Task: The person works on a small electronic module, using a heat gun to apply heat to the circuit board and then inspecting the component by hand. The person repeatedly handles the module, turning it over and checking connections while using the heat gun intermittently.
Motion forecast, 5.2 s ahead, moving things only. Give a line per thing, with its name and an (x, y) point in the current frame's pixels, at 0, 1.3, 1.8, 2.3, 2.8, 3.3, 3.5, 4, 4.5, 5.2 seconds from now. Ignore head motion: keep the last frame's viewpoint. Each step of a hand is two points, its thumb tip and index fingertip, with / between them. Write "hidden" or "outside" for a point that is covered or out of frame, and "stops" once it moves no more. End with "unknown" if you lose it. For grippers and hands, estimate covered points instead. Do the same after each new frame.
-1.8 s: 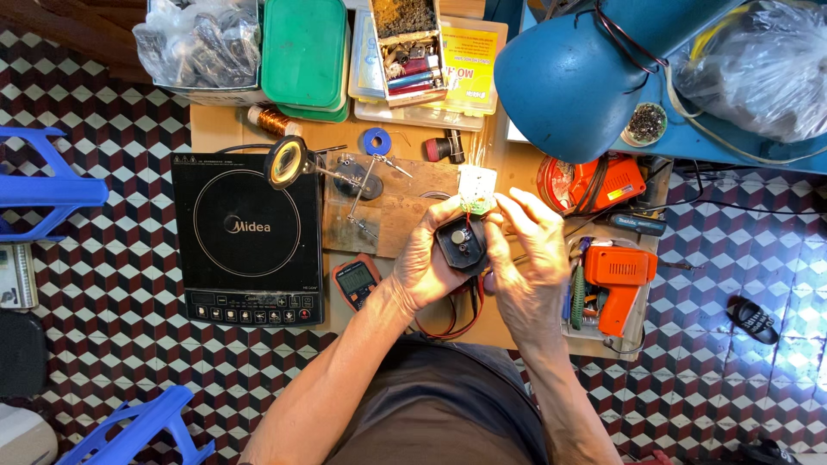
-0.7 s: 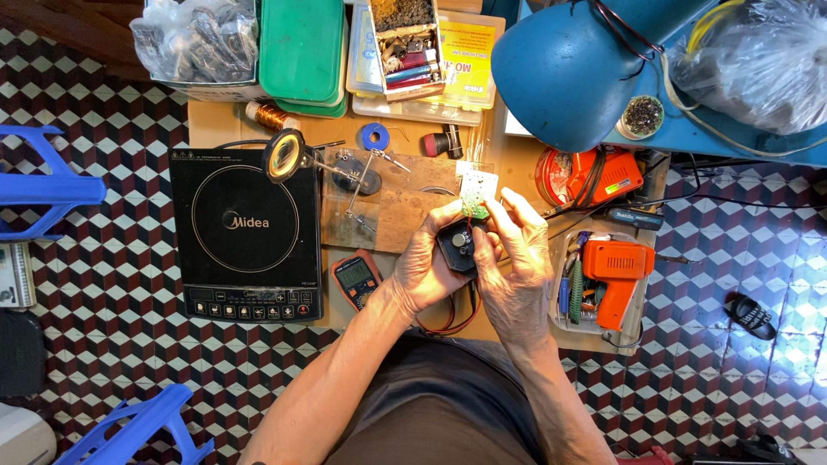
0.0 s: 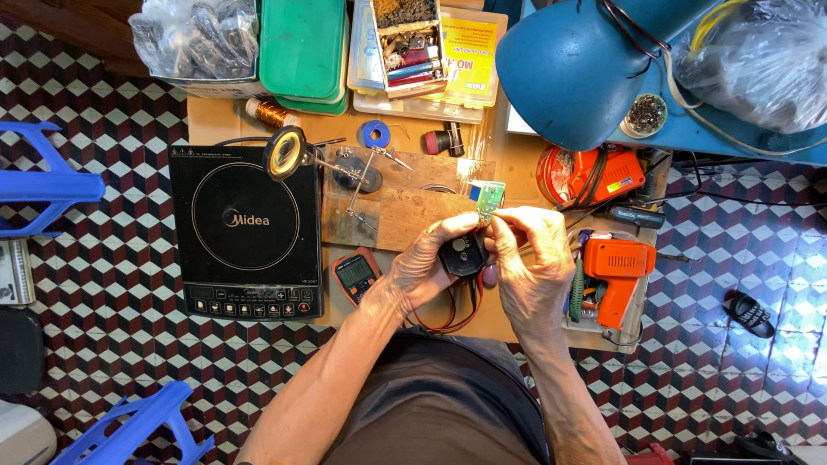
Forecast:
small green circuit board with blue component: (488, 198) (484, 202) (483, 205) (496, 221) (499, 235) (503, 237) (496, 231) stops
black plastic module casing: (463, 253) (464, 255) (454, 226) (466, 235) (470, 244) (469, 245) (465, 241) stops
left hand: (466, 219)/(489, 224) (458, 207)/(495, 221) (480, 230)/(462, 201) (484, 239)/(481, 205) (487, 253)/(492, 214) (485, 252)/(488, 217) (480, 245)/(482, 211) (480, 243)/(479, 210) (483, 246)/(480, 213) (488, 252)/(477, 213)
right hand: (496, 225)/(500, 213) (517, 224)/(538, 192) (527, 225)/(550, 195) (536, 207)/(529, 197) (516, 222)/(515, 222) (558, 196)/(553, 194) (580, 213)/(582, 190) (498, 248)/(508, 208) (504, 246)/(524, 199) (519, 239)/(523, 224)

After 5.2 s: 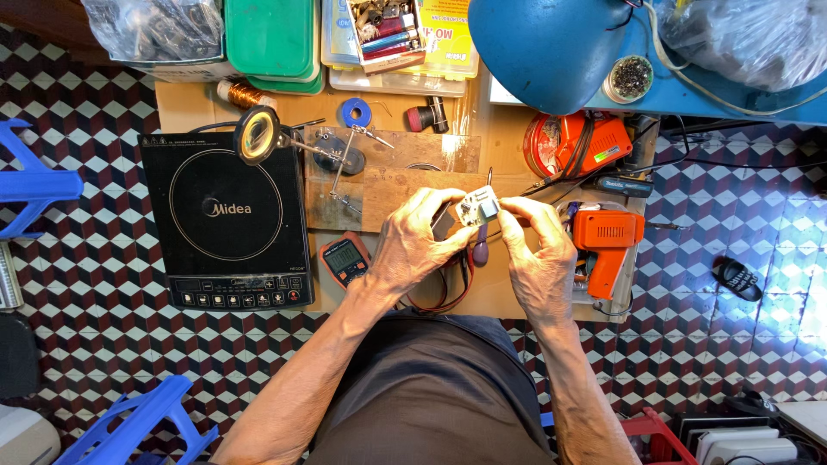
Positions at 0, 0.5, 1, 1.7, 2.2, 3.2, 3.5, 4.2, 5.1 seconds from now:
left hand: (473, 232)/(460, 193) (474, 236)/(462, 197) (474, 235)/(462, 196) (474, 236)/(464, 196) (474, 237)/(466, 198) (476, 236)/(467, 196) (470, 235)/(468, 194) stops
right hand: (503, 217)/(506, 201) (504, 218)/(508, 204) (506, 220)/(510, 206) (505, 220)/(509, 206) (503, 222)/(509, 208) (498, 226)/(505, 211) (496, 227)/(505, 213) (490, 237)/(521, 192) (493, 238)/(523, 193)

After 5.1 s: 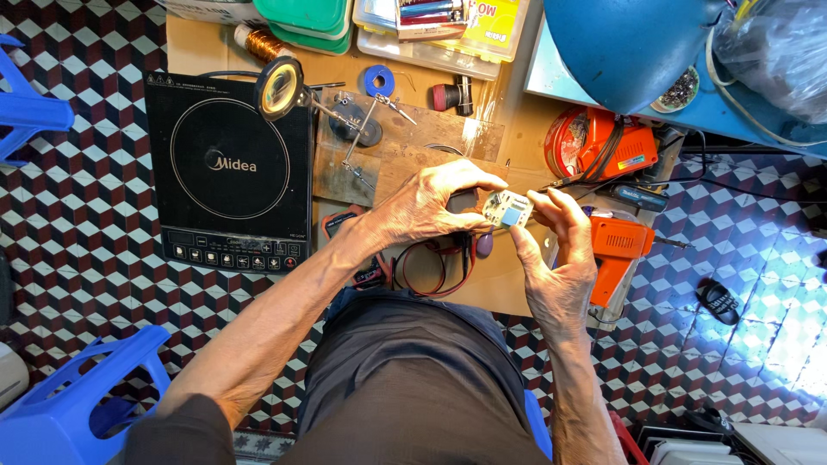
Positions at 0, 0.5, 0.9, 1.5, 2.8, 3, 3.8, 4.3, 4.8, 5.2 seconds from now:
left hand: (488, 229)/(504, 184) (486, 220)/(500, 177) (487, 213)/(505, 175) stops

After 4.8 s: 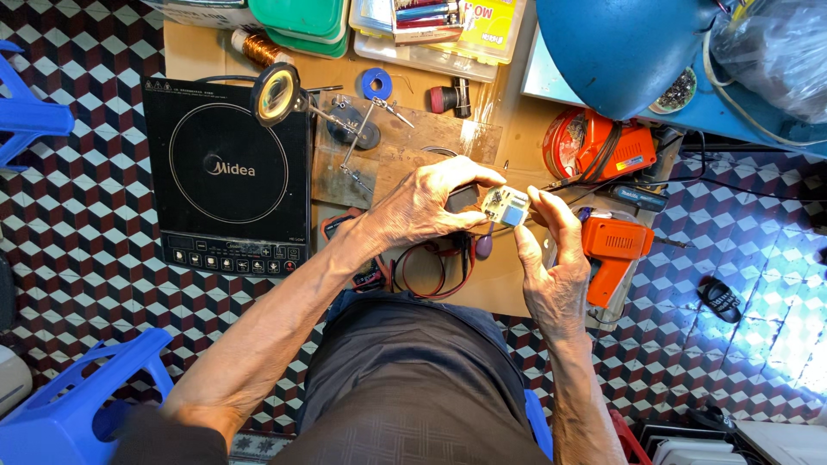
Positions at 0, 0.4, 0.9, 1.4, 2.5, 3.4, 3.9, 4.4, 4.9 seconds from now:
left hand: (483, 215)/(500, 177) (483, 215)/(500, 177) (481, 217)/(495, 180) (485, 223)/(498, 180) (488, 226)/(498, 183) (485, 216)/(493, 199) (496, 220)/(500, 177) stops
right hand: (520, 231)/(544, 194) (521, 230)/(542, 194) (517, 230)/(544, 195) (516, 232)/(549, 196) (524, 225)/(550, 191) (530, 208)/(537, 189) (518, 211)/(539, 177) (514, 206)/(540, 172) (516, 204)/(523, 180)

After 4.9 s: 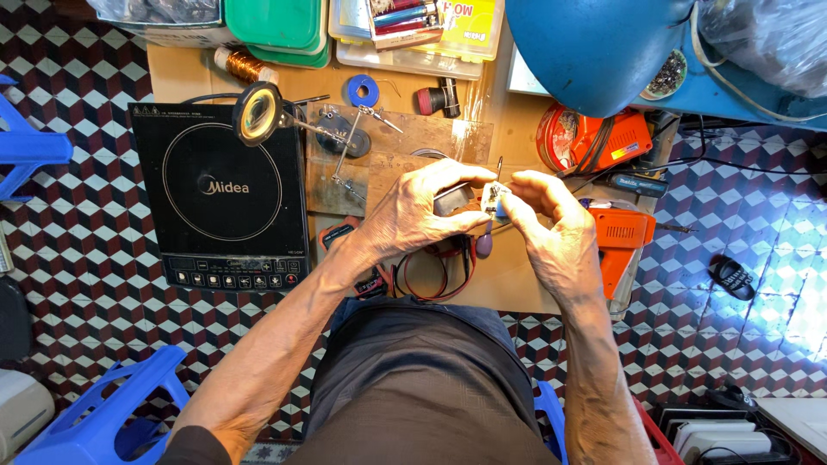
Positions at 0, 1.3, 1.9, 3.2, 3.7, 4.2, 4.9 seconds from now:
small green circuit board with blue component: (495, 201) (534, 145) (528, 144) (517, 150) (521, 150) (527, 149) (507, 159)
black plastic module casing: (452, 199) (490, 131) stops
left hand: (485, 216)/(488, 173) (494, 166)/(494, 152) (498, 151)/(497, 139) (500, 152)/(489, 144) (503, 154)/(493, 140) (502, 162)/(500, 142) (484, 157)/(489, 143)
right hand: (508, 203)/(514, 177) (517, 160)/(555, 141) (512, 160)/(552, 140) (502, 172)/(539, 146) (506, 172)/(544, 145) (508, 171)/(550, 139) (527, 155)/(527, 139)

